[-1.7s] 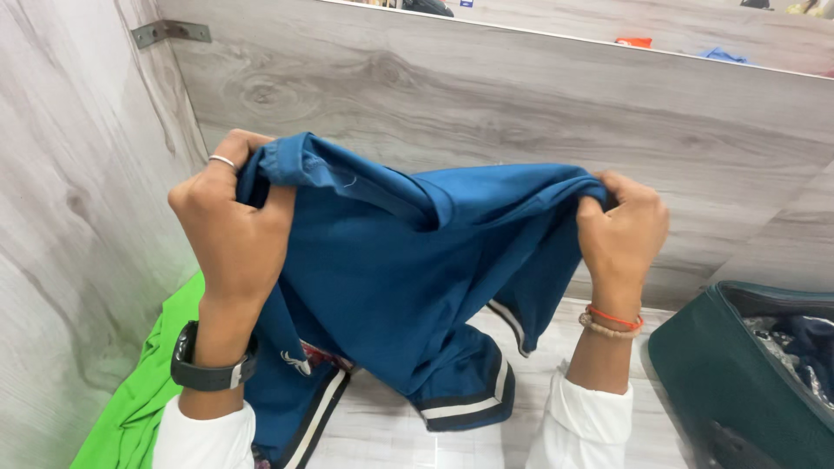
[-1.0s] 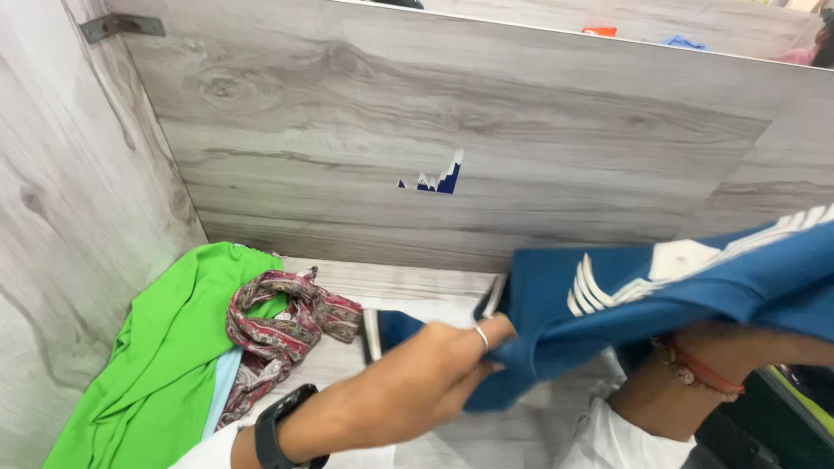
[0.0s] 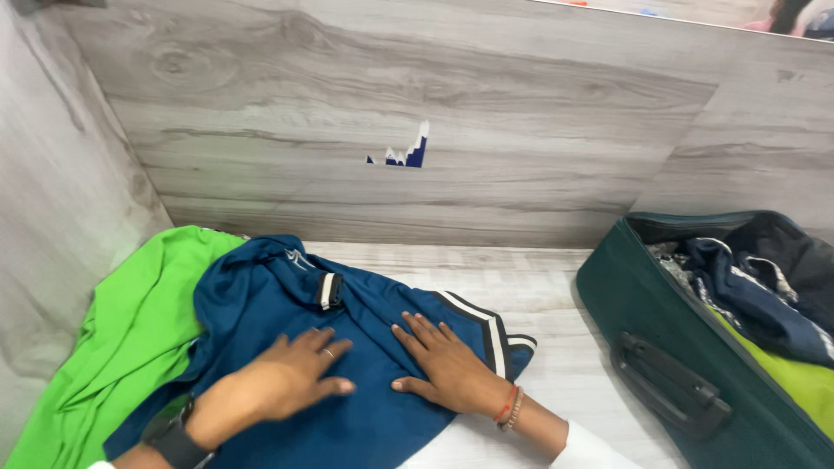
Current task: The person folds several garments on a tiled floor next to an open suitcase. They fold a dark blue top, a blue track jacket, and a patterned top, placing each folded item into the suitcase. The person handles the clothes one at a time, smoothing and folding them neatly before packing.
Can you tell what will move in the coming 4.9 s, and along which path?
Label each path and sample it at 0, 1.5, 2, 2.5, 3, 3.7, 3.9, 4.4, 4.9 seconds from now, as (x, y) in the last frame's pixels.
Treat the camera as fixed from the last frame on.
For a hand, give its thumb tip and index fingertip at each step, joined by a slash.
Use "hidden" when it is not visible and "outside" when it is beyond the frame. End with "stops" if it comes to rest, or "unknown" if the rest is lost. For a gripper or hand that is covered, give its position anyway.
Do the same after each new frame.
blue T-shirt with white spider print and striped trim: (352, 358) (335, 311) (384, 283) (377, 298) (331, 301) (376, 409) (392, 393) (385, 370) (401, 386)
left hand: (340, 386)/(338, 340) (344, 354)/(365, 331) (224, 303)/(247, 278) (156, 234)/(142, 260) (80, 224)/(93, 194) (371, 341)/(375, 307) (372, 357)/(371, 314) (343, 317)/(352, 309) (309, 290)/(351, 300)
right hand: (393, 383)/(394, 324) (473, 306)/(460, 283) (589, 252)/(582, 244) (639, 227)/(621, 211) (679, 315)/(649, 306) (430, 406)/(413, 350) (430, 341)/(421, 318) (351, 227)/(355, 215) (366, 334)/(349, 279)

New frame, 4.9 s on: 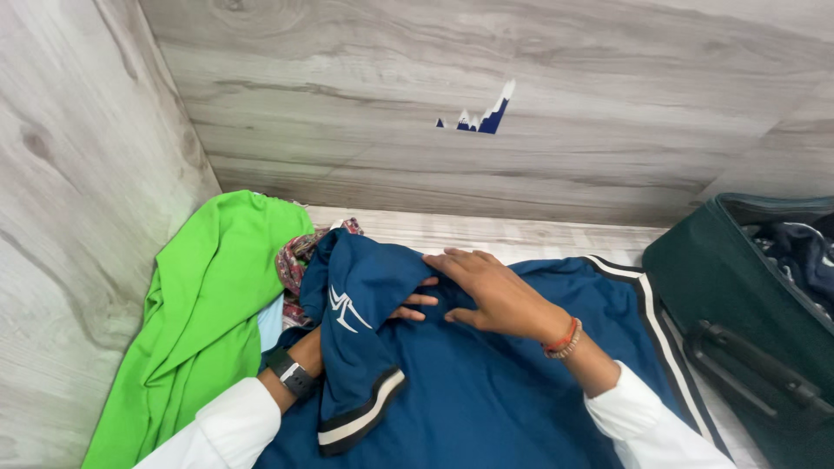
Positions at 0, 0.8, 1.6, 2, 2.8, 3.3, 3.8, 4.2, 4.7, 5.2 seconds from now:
blue T-shirt with white spider print and striped trim: (476, 371) (457, 370) (459, 336) (425, 337) (448, 363) (456, 355) (453, 340) (444, 387) (422, 346) (436, 359)
left hand: (373, 262)/(414, 275) (282, 200)/(322, 213) (187, 154)/(203, 174) (269, 200)/(257, 200) (263, 345)/(263, 321) (323, 271)/(303, 264) (292, 245)/(282, 249) (290, 248)/(280, 254) stops
right hand: (447, 316)/(430, 256) (521, 307)/(524, 283) (661, 248)/(668, 234) (553, 228)/(552, 217) (603, 263)/(586, 252) outside/(393, 407) (371, 373)/(367, 357) (406, 380)/(394, 341) (426, 438)/(419, 409) (416, 404)/(463, 350)

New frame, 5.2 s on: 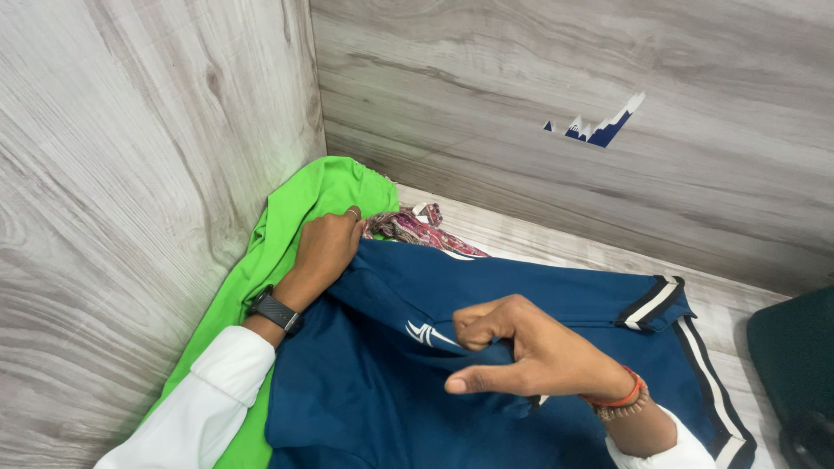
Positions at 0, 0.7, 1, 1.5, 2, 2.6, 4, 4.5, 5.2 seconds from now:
blue T-shirt with white spider print and striped trim: (482, 358) (480, 372) (480, 367) (483, 363) (481, 365) (487, 363) (522, 342) (505, 351) (502, 372)
left hand: (366, 221)/(354, 222) (374, 322)/(386, 311) (361, 292)/(369, 293) (356, 285)/(350, 289) (365, 252)/(360, 252) (370, 255)/(368, 238) (516, 456)/(519, 364) (434, 459)/(452, 390) outside/(345, 435)
right hand: (456, 389)/(515, 353) (476, 350)/(523, 349) (492, 345)/(507, 350) (503, 297)/(531, 311) (505, 276)/(517, 263) (616, 312)/(631, 281) (525, 461)/(530, 383) outside/(704, 446) outside

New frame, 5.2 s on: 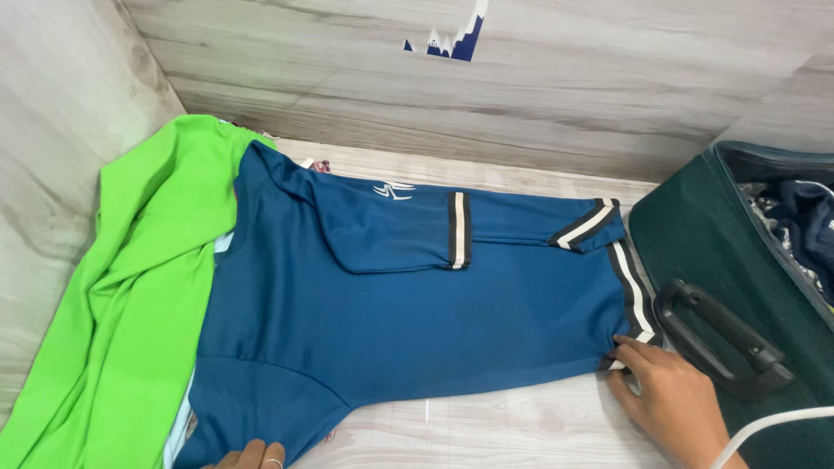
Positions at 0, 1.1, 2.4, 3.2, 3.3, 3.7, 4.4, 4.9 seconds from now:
blue T-shirt with white spider print and striped trim: (404, 300) (383, 246) (370, 235) (390, 248) (388, 248) (398, 244) (398, 244) (412, 249)
left hand: (256, 441)/(265, 401) (216, 196)/(206, 173) (195, 92)/(219, 131) (302, 231)/(325, 232) (297, 251)/(322, 246) (311, 220)/(318, 190) (306, 211)/(309, 185) (373, 273)/(378, 225)
right hand: (608, 376)/(612, 347) (400, 302)/(391, 249) (310, 104)/(301, 98) (454, 216)/(430, 216) (477, 238)/(462, 225) (422, 272)/(403, 237) (417, 250)/(405, 218) (486, 257)/(502, 213)

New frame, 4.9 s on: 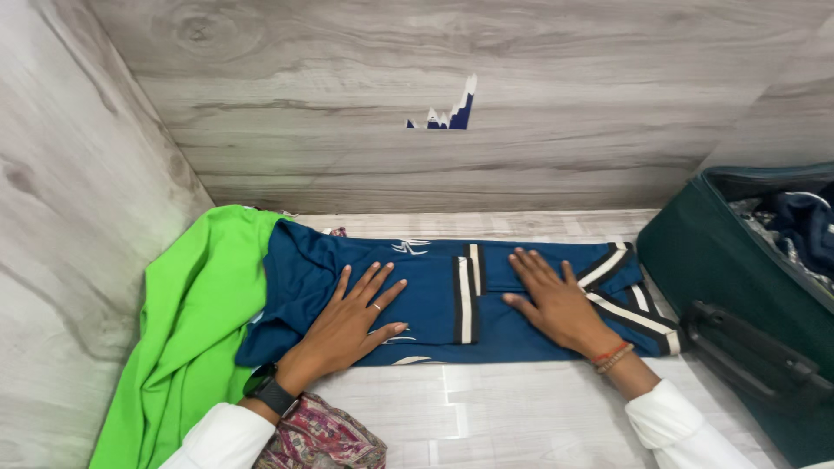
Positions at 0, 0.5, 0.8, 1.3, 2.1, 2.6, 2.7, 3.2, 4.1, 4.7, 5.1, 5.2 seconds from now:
blue T-shirt with white spider print and striped trim: (437, 300) (445, 302) (428, 298) (389, 299) (396, 301) (463, 289) (483, 283) (439, 294) (432, 294) stops
left hand: (402, 328)/(401, 281) (406, 323)/(402, 278) (399, 289)/(400, 268) (334, 244)/(367, 258) (402, 297)/(389, 249) (411, 312)/(397, 267) (411, 311)/(392, 269) (383, 270)/(387, 278) (401, 301)/(395, 270) stops
right hand: (507, 299)/(516, 254) (594, 312)/(628, 275) (596, 279)/(613, 257) (437, 261)/(426, 228) (460, 277)/(492, 248) (548, 245)/(546, 209) (565, 235)/(563, 197) (448, 247)/(442, 206) (460, 263)/(460, 255) (468, 266)/(471, 264) (459, 269)/(479, 256) (456, 266)/(465, 270)

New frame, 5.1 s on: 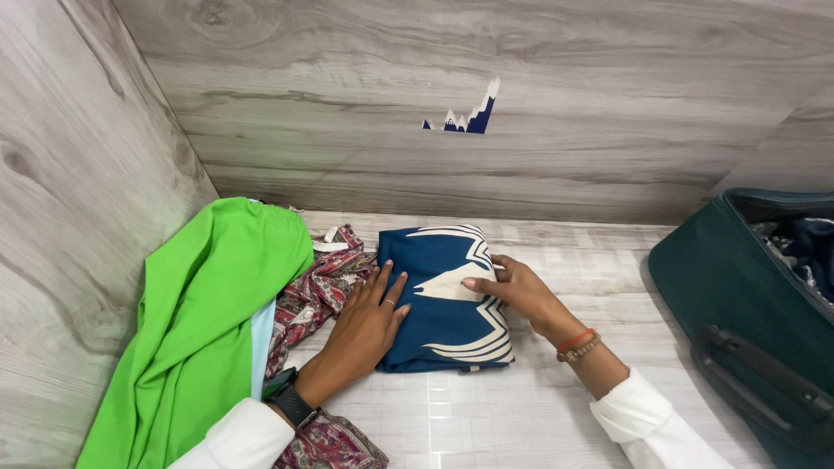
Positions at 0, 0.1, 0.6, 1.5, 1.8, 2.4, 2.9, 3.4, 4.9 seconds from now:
blue T-shirt with white spider print and striped trim: (443, 300) (442, 302) (479, 246) (445, 335) (462, 332) (750, 205) outside outside hidden
left hand: (407, 309)/(402, 274) (407, 310)/(401, 273) (412, 300)/(399, 263) (413, 314)/(406, 282) (431, 306)/(426, 262) (751, 150)/(758, 83) outside outside (352, 173)/(337, 165)
right hand: (471, 279)/(490, 267) (468, 276)/(475, 280) (506, 226)/(499, 211) (446, 343)/(451, 280) (497, 325)/(515, 223) outside outside outside (383, 326)/(367, 282)

